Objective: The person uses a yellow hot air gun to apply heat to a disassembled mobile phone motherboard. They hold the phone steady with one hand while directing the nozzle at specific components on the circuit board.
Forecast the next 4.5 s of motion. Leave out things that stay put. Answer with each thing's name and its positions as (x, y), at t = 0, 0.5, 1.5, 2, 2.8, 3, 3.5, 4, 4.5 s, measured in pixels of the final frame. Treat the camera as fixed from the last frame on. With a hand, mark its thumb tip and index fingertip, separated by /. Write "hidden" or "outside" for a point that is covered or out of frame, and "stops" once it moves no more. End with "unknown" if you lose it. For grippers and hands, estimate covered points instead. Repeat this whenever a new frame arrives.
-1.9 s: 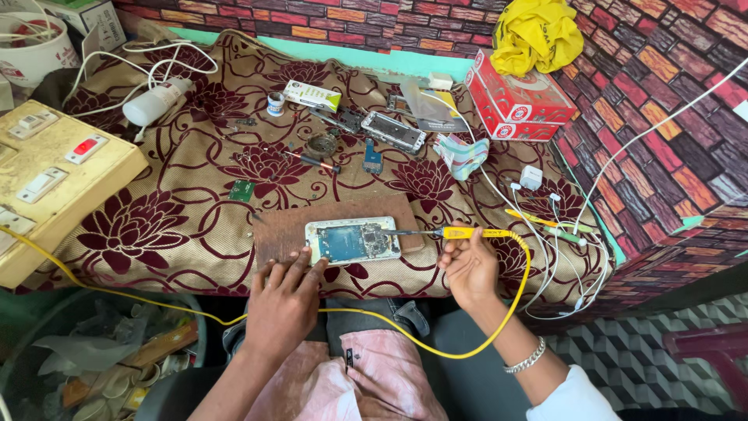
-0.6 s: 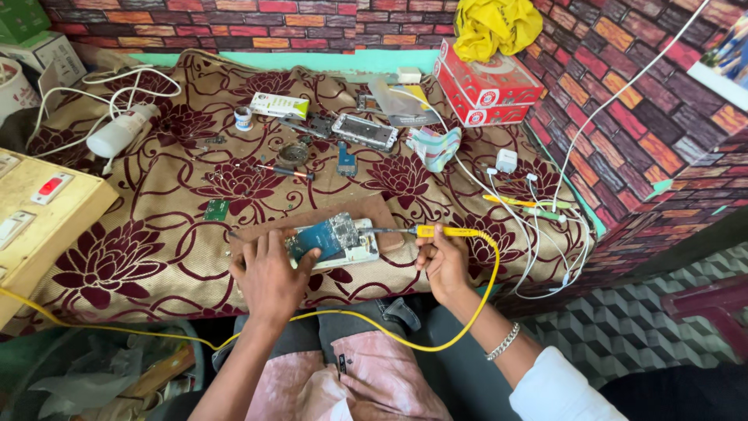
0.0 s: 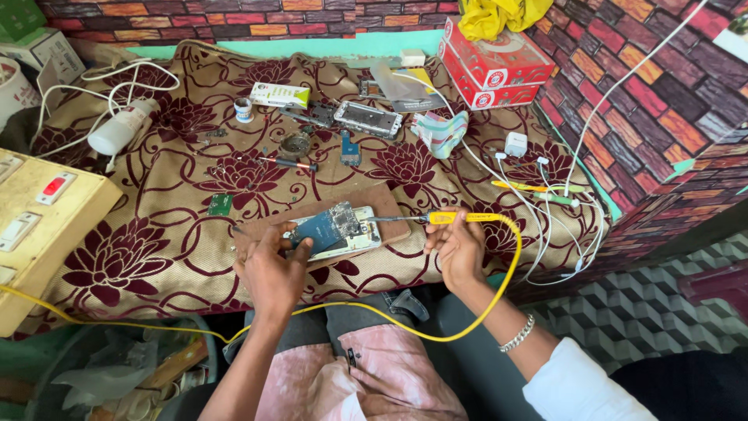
yellow soldering iron: (444, 218) (422, 239) (417, 239) stops
left hand: (309, 243)/(292, 227) (309, 250)/(294, 225) (320, 257)/(291, 225) (312, 257)/(289, 225) stops
right hand: (464, 212)/(446, 214) (428, 244)/(420, 231) (420, 244)/(417, 232) (422, 240)/(416, 231) (422, 247)/(418, 237) stops

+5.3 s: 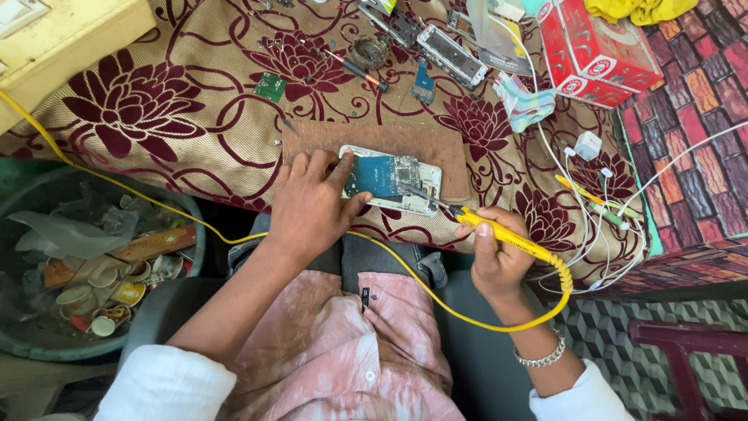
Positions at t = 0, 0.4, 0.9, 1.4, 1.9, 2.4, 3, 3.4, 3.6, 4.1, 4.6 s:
yellow soldering iron: (477, 221) (478, 220) (479, 220) (479, 219) (471, 224) (468, 219) (460, 223) (428, 247) (433, 239) (434, 239) (427, 242)
white opened phone body: (389, 181) (390, 181) (390, 182) (390, 181) (390, 180) (393, 169) (400, 171) (404, 171) (407, 177) stops
left hand: (368, 197)/(348, 152) (368, 198)/(348, 153) (368, 198)/(348, 153) (369, 198)/(350, 155) (370, 198)/(349, 152) (368, 201)/(348, 151) (368, 203)/(345, 158) (351, 186)/(346, 154) stops
right hand: (484, 226)/(484, 213) (485, 226)/(485, 213) (484, 225)/(484, 213) (487, 222)/(487, 211) (472, 228)/(479, 215) (468, 223)/(471, 208) (456, 231)/(462, 213) (414, 255)/(431, 238) (419, 249)/(436, 232) (415, 251)/(432, 231) (411, 255)/(428, 235)

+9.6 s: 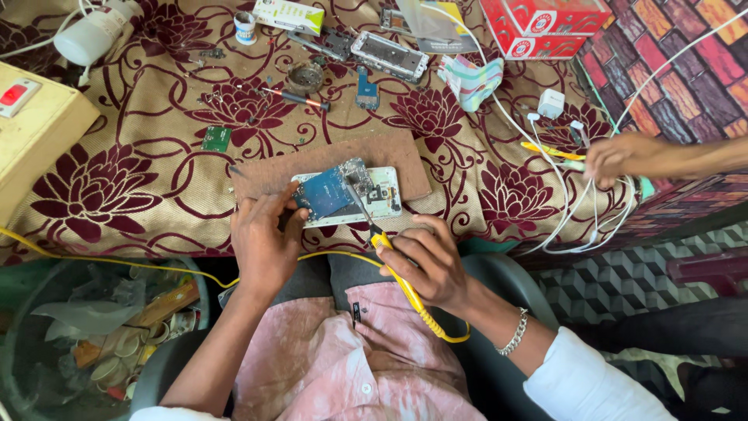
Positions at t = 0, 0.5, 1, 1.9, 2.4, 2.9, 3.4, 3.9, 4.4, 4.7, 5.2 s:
yellow soldering iron: (387, 251) (388, 252) (392, 250) (396, 245) (388, 253) (388, 255) (389, 258) (394, 270) (397, 263) (395, 262) (397, 255)
right hand: (378, 268)/(381, 249) (378, 268)/(384, 249) (381, 264)/(386, 244) (387, 260)/(391, 238) (377, 270)/(381, 248) (376, 274)/(382, 252) (376, 275)/(383, 255) (398, 275)/(399, 272) (391, 268)/(397, 266) (390, 269)/(396, 264) (392, 259)/(397, 255)

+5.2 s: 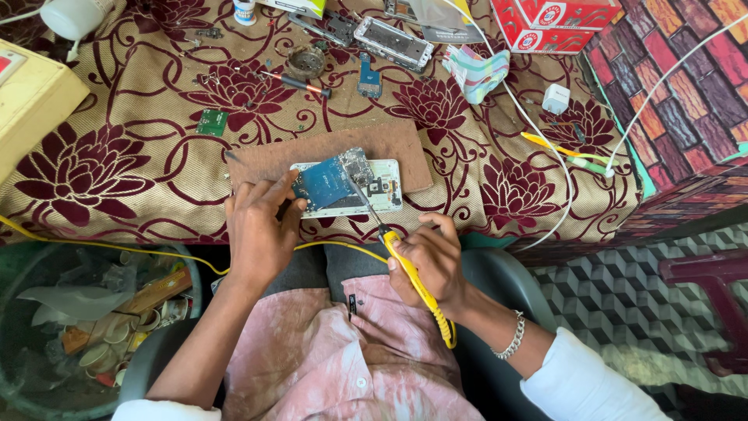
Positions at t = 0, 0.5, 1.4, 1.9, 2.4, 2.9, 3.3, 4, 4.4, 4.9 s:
yellow soldering iron: (399, 250) (393, 252) (414, 241) (416, 237) (427, 226) (437, 207) (439, 206) (438, 206) (434, 211) (424, 227)
right hand: (393, 254)/(400, 251) (389, 256)/(395, 253) (409, 249)/(417, 242) (414, 246)/(420, 239) (428, 230)/(429, 224) (449, 205)/(445, 201) (449, 202)/(446, 200) (449, 201)/(446, 202) (443, 208)/(440, 210) (427, 224)/(429, 222)

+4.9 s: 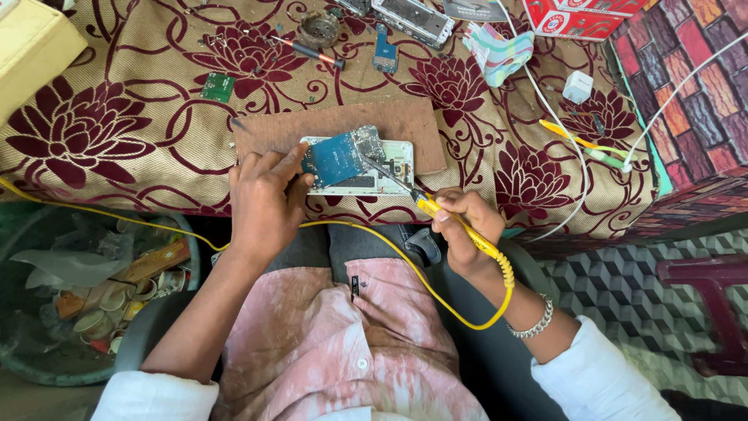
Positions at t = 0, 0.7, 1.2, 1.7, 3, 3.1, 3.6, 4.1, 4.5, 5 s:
yellow soldering iron: (439, 214) (432, 217) (434, 213) (433, 214) (435, 216) (435, 216) (430, 221) stops
right hand: (443, 211)/(445, 210) (431, 220)/(434, 212) (437, 216)/(438, 210) (438, 218)/(439, 209) (439, 217)/(441, 214) (438, 218)/(440, 213) (427, 227)/(434, 221) stops

